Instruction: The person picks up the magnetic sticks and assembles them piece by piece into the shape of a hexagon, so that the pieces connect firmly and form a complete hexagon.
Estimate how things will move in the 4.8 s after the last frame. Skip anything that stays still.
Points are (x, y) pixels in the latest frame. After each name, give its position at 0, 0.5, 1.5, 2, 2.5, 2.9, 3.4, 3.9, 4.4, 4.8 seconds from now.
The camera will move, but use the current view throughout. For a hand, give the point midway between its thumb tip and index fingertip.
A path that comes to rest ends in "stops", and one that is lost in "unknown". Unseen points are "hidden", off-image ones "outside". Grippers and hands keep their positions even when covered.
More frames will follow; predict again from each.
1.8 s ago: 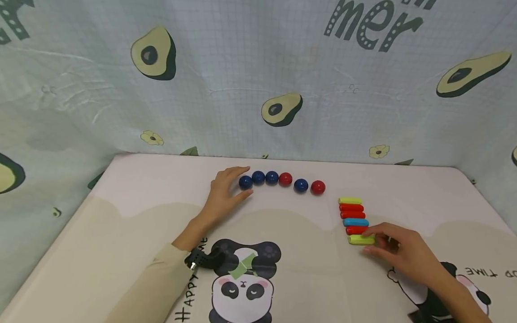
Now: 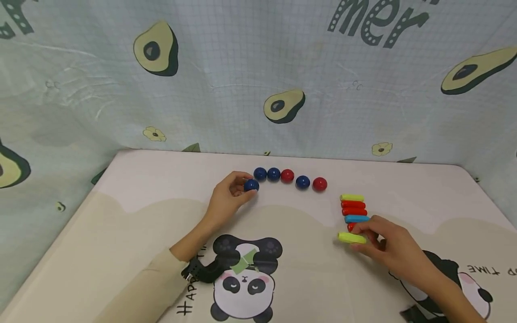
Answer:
dark blue magnetic ball: (251, 186) (263, 216) (265, 230) (251, 228) (246, 227) (246, 228) (246, 230) stops
yellow-green magnetic stick: (352, 238) (316, 232) (288, 231) (273, 224) (267, 222) (266, 223) (266, 225) stops
red magnetic ball: (320, 184) (320, 184) (320, 184) (320, 184) (320, 184) (320, 185) (324, 180) (300, 207) (288, 221) (288, 222)
left hand: (251, 186) (264, 214) (273, 228) (269, 223) (265, 222) (267, 223) (267, 225) stops
right hand: (349, 243) (314, 236) (286, 233) (288, 216) (313, 182) (313, 185) (317, 180) (298, 205) (287, 219) (286, 219)

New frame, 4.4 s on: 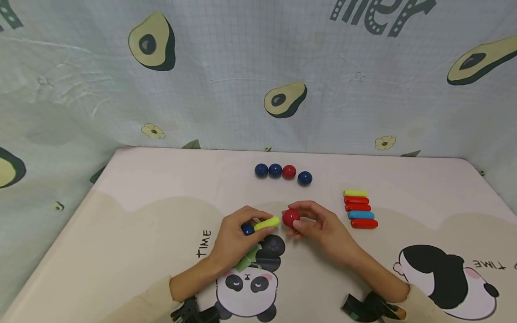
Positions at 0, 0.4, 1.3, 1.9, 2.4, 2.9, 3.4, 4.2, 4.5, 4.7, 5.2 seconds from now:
dark blue magnetic ball: (248, 230) (248, 231) (247, 256) stops
yellow-green magnetic stick: (267, 224) (268, 225) (267, 235) (253, 237) stops
red magnetic ball: (291, 218) (290, 219) (283, 224) (263, 212) stops
red magnetic stick: (364, 223) (364, 223) (364, 223) (364, 223) (364, 223) (365, 223) (364, 228) (305, 216) (293, 215) (288, 212) (280, 211)
left hand: (269, 224) (272, 225) (272, 222) (266, 211) stops
right hand: (289, 216) (288, 216) (283, 223) (295, 217) (350, 222) (363, 229) (363, 229) (307, 218) (293, 215) (287, 213) (281, 212)

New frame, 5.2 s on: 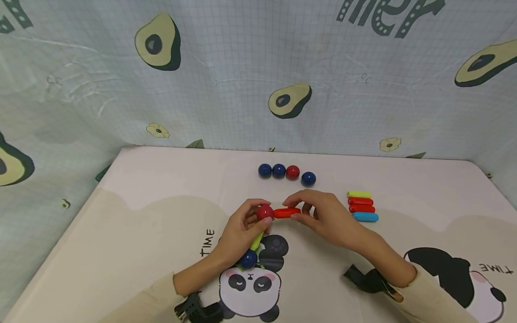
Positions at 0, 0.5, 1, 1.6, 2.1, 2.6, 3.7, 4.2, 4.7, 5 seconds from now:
dark blue magnetic ball: (249, 258) (249, 263) (248, 270) (246, 270) (247, 270) (247, 270) (247, 269) (262, 286) (267, 294) (278, 280)
yellow-green magnetic stick: (257, 240) (254, 242) (249, 248) (250, 249) (249, 249) (249, 249) (248, 248) (256, 260) (256, 268) (263, 260)
red magnetic ball: (265, 213) (259, 214) (249, 220) (251, 220) (251, 220) (250, 220) (248, 219) (253, 239) (249, 247) (249, 243)
red magnetic stick: (287, 213) (281, 211) (268, 210) (272, 212) (272, 212) (271, 212) (270, 210) (270, 217) (259, 233) (256, 226)
dark blue magnetic ball: (309, 179) (309, 179) (309, 179) (308, 179) (307, 184) (305, 186) (287, 201) (283, 204) (271, 206) (263, 199)
left hand: (267, 212) (264, 212) (266, 212) (268, 214) (268, 213) (267, 212) (266, 211) (265, 214) (265, 206) (260, 200)
right hand: (285, 213) (283, 211) (273, 204) (307, 178) (304, 183) (302, 185) (285, 201) (280, 204) (276, 205) (307, 202)

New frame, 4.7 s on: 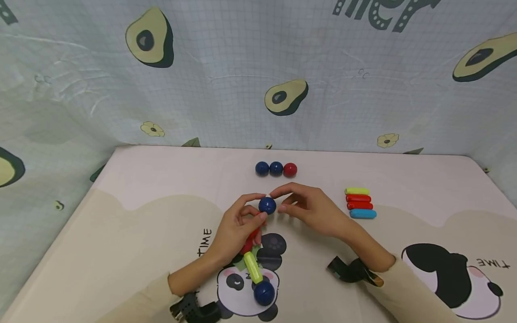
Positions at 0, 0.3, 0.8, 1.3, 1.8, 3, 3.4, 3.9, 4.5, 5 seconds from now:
dark blue magnetic ball: (264, 293) (276, 279) (277, 281) (277, 281) (277, 281) (278, 283) (278, 283) (280, 283) (284, 277) (284, 277)
yellow-green magnetic stick: (253, 267) (260, 259) (261, 261) (261, 262) (261, 263) stops
red magnetic stick: (255, 232) (253, 226) (253, 226) (252, 226) (252, 226) (252, 227) (252, 227) (245, 236) stops
dark blue magnetic ball: (267, 205) (260, 199) (259, 200) (258, 201) (259, 202) (259, 203) (259, 203) (247, 207) (242, 208) (243, 209)
light blue magnetic stick: (364, 214) (364, 214) (364, 214) (363, 218) (358, 218) (285, 206) (278, 204) (267, 204) stops
right hand: (273, 203) (305, 200) (353, 214) (364, 220) (360, 218) (287, 203) (280, 203) (269, 201) (266, 197) (286, 173)

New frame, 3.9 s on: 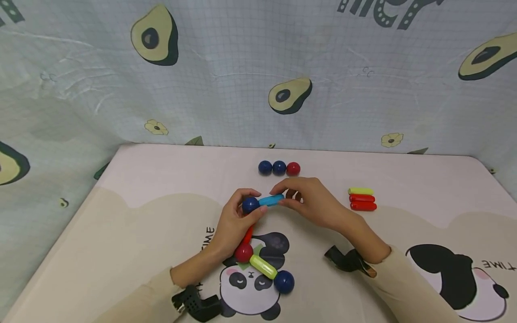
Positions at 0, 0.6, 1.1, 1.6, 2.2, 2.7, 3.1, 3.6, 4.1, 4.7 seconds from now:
dark blue magnetic ball: (284, 282) (287, 276) (287, 276) (288, 276) (287, 276) (287, 276) (288, 276) (296, 285) stops
yellow-green magnetic stick: (263, 266) (265, 264) (266, 264) (265, 264) (265, 264) (265, 265) (265, 266) (272, 279) stops
red magnetic ball: (244, 253) (244, 253) (244, 254) (244, 254) (243, 254) (244, 255) (243, 255) (248, 273) stops
red magnetic stick: (248, 234) (246, 236) (246, 238) (246, 237) (245, 237) (246, 237) (245, 238) (245, 248) stops
dark blue magnetic ball: (250, 205) (245, 206) (246, 207) (245, 207) (245, 208) (246, 208) (246, 208) (243, 216) stops
light blue magnetic stick: (271, 200) (266, 200) (267, 200) (267, 200) (266, 201) (267, 201) (267, 202) (262, 210) stops
red magnetic ball: (293, 169) (293, 169) (293, 169) (294, 170) (303, 181) (288, 195) (287, 196) (280, 202) stops
left hand: (260, 201) (259, 201) (261, 202) (261, 201) (261, 202) (261, 202) (261, 203) (264, 209) (265, 210) (266, 206)
right hand: (272, 200) (269, 196) (289, 171) (288, 169) (298, 181) (283, 196) (281, 197) (276, 202) (275, 203) (307, 197)

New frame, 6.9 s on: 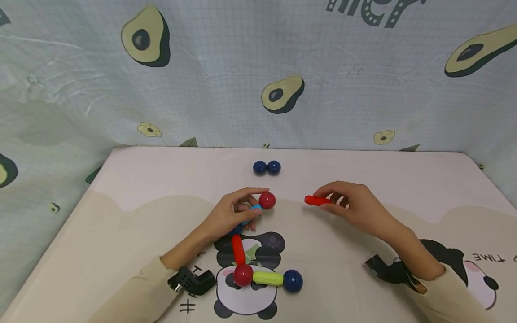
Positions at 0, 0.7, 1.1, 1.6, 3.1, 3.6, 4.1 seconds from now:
red magnetic ball: (243, 275) (243, 275) (243, 275) (243, 276) (244, 286) stops
red magnetic stick: (238, 249) (238, 250) (239, 250) (234, 252) (229, 263) stops
dark blue magnetic ball: (236, 231) (236, 230) (235, 231) (227, 231) (217, 245) stops
light blue magnetic stick: (254, 211) (253, 211) (252, 212) (239, 219) (228, 226) stops
red magnetic ball: (267, 200) (267, 201) (267, 200) (255, 198) (238, 202) stops
red magnetic stick: (318, 201) (292, 200) (287, 200) (274, 196) (257, 195) stops
left hand: (261, 202) (261, 201) (261, 201) (256, 198) (251, 196) stops
right hand: (315, 202) (289, 203) (286, 201) (274, 196) (274, 169) (267, 169) (273, 172)

